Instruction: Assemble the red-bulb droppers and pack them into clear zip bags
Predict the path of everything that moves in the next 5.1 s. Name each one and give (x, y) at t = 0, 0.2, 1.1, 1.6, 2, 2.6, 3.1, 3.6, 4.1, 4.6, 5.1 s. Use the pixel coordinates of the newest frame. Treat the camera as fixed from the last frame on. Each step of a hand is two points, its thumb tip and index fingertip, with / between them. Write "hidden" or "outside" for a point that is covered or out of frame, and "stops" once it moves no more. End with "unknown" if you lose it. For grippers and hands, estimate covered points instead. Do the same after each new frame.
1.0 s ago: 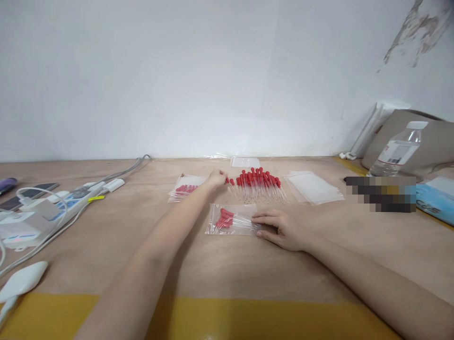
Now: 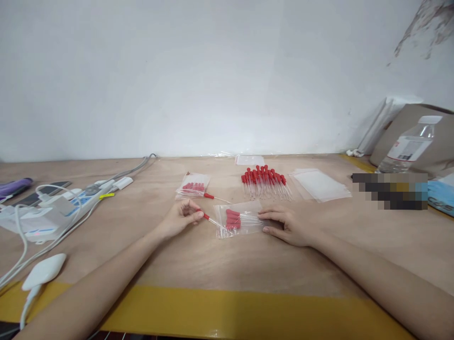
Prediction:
clear zip bag of droppers: (240, 218) (239, 216) (238, 218) (238, 218) (234, 215) (235, 217) (236, 219) (235, 218) (233, 222) (217, 192) (197, 184)
red-bulb dropper: (213, 221) (212, 219) (228, 228) (232, 229) hidden hidden hidden hidden hidden hidden hidden
left hand: (204, 215)/(198, 212) (200, 220)/(192, 216) (219, 230)/(219, 224) (222, 230)/(229, 229) (217, 235)/(217, 233) (217, 227)/(214, 226) (220, 225)/(219, 233) (219, 232)/(213, 234) (222, 217)/(217, 208) (205, 188)/(198, 187) (193, 182)/(191, 177)
right hand: (267, 230)/(257, 218) (267, 229)/(258, 218) (263, 227)/(255, 220) (264, 228)/(255, 219) (264, 229)/(256, 220) (260, 226)/(262, 226) (259, 229)/(254, 212) (260, 232)/(254, 212) (262, 236)/(251, 219) (279, 200)/(274, 195) (302, 185)/(310, 185)

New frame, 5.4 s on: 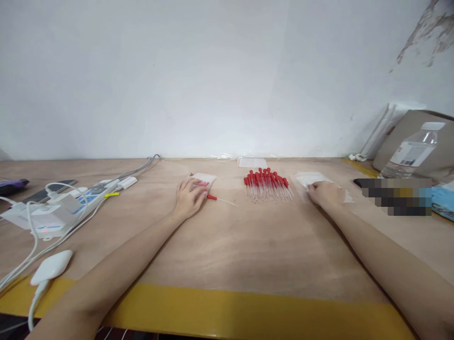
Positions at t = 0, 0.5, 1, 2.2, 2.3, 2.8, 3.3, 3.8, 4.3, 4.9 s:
clear zip bag: (316, 183) (256, 217) (253, 217) (254, 221) (253, 222) (249, 221) stops
red-bulb dropper: (220, 199) (222, 197) (216, 213) (241, 217) (246, 222) (245, 222) (248, 217) stops
red-bulb dropper: hidden hidden hidden hidden hidden hidden hidden hidden (248, 174) (210, 206)
left hand: (205, 192)/(207, 189) (212, 199)/(215, 197) (202, 214)/(209, 210) (242, 221)/(238, 209) (245, 227)/(241, 209) (233, 228)/(220, 224) (227, 222)/(232, 219) (250, 173)/(249, 173) (247, 162)/(246, 165) (201, 193)/(196, 191)
right hand: (311, 184)/(312, 188) (264, 224)/(255, 221) (263, 230)/(255, 215) (262, 236)/(251, 216) (262, 236)/(251, 216) (274, 234)/(263, 211) stops

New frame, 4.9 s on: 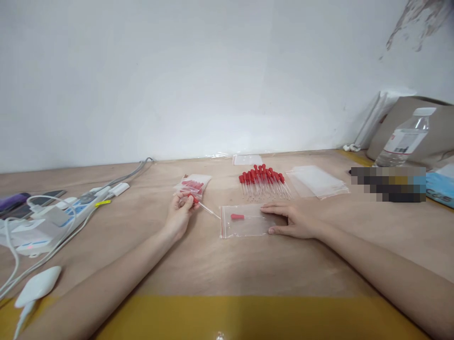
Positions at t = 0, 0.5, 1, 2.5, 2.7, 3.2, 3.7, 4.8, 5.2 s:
red-bulb dropper: (206, 208) (202, 208) (227, 222) (237, 218) (241, 220) stops
red-bulb dropper: hidden hidden hidden hidden hidden hidden (242, 182) (207, 201) (224, 206)
left hand: (196, 196)/(191, 194) (193, 198)/(187, 197) (222, 225)/(215, 220) (230, 225)/(226, 224) (231, 221)/(223, 225) (228, 215)/(218, 220) (243, 181)/(241, 178) (197, 190)/(193, 191) (214, 201)/(207, 200)

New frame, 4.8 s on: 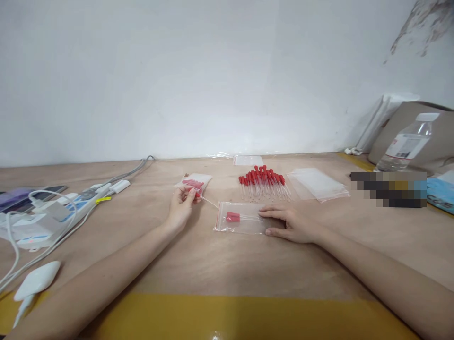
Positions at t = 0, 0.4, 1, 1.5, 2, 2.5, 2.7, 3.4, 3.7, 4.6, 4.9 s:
red-bulb dropper: (207, 200) (224, 207) (236, 212) (238, 210) (241, 208) (241, 209) (241, 209) (241, 209) hidden hidden hidden
red-bulb dropper: hidden hidden hidden hidden hidden (242, 181) (229, 182) (217, 196) (232, 209) hidden hidden
left hand: (197, 189)/(193, 190) (214, 201)/(207, 200) (230, 207)/(229, 209) (226, 204)/(222, 206) (235, 190)/(234, 189) (243, 176)/(240, 177) (222, 171)/(220, 172) (209, 189)/(203, 190) (224, 201)/(219, 205) (225, 203)/(218, 206) (226, 193)/(224, 192)
right hand: (269, 233)/(258, 214) (269, 233)/(258, 213) (269, 233)/(258, 212) (267, 227)/(258, 209) (267, 227)/(257, 214) (268, 229)/(257, 215) (268, 230)/(257, 215) (269, 231)/(257, 215) (268, 231)/(255, 215) (268, 229)/(256, 211) (267, 223)/(256, 214)

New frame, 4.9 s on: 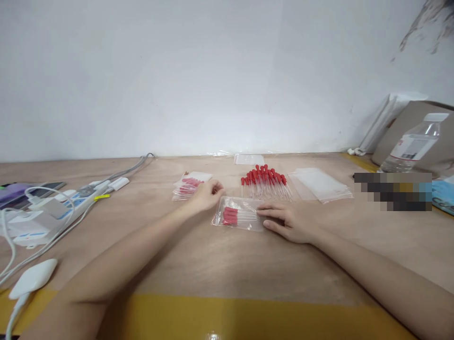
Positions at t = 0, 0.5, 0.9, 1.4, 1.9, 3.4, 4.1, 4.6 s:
clear zip bag: (238, 213) (237, 213) (237, 213) (238, 213) (239, 214) (212, 181) (214, 184) (213, 186)
clear zip bag: hidden hidden hidden hidden hidden (315, 178) (309, 174) (236, 227)
red-bulb dropper: (243, 186) (222, 185) (204, 184) (217, 197) (235, 204) hidden hidden hidden
right hand: (268, 224)/(256, 214) (266, 229)/(255, 215) (267, 229)/(255, 216) (266, 229)/(255, 215) (267, 229)/(255, 214) (301, 183)/(301, 179) (307, 171)/(307, 173) (257, 204)/(255, 210)

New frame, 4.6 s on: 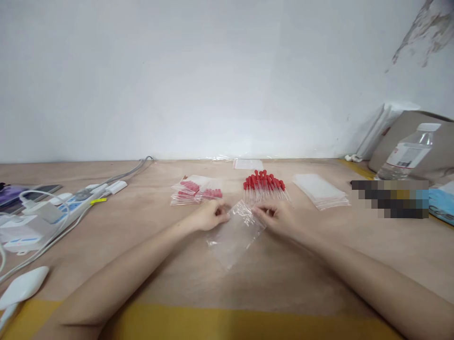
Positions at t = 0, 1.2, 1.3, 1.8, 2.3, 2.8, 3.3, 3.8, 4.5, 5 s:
clear zip bag: (235, 233) (244, 227) (245, 227) (244, 227) (244, 226) (249, 223) stops
red-bulb dropper: hidden (277, 194) (278, 203) (269, 210) (258, 224) (254, 222) (250, 229) stops
red-bulb dropper: hidden hidden hidden hidden hidden hidden hidden hidden (251, 184) (284, 204)
left hand: (234, 216)/(234, 209) (236, 242)/(244, 229) (236, 242)/(245, 228) (238, 241)/(245, 222) (239, 240)/(248, 219) (235, 237)/(243, 221) (234, 239)/(243, 223) (234, 237)/(243, 224) (229, 233)/(231, 230) (230, 238)/(240, 223)
right hand: (256, 210)/(254, 216) (286, 176)/(291, 177) (287, 188)/(292, 189) (279, 200)/(283, 200) (271, 227)/(273, 223) (266, 225)/(268, 220) (265, 231)/(258, 218) (266, 215)/(261, 212) (252, 176)/(253, 177) (288, 185)/(293, 185)

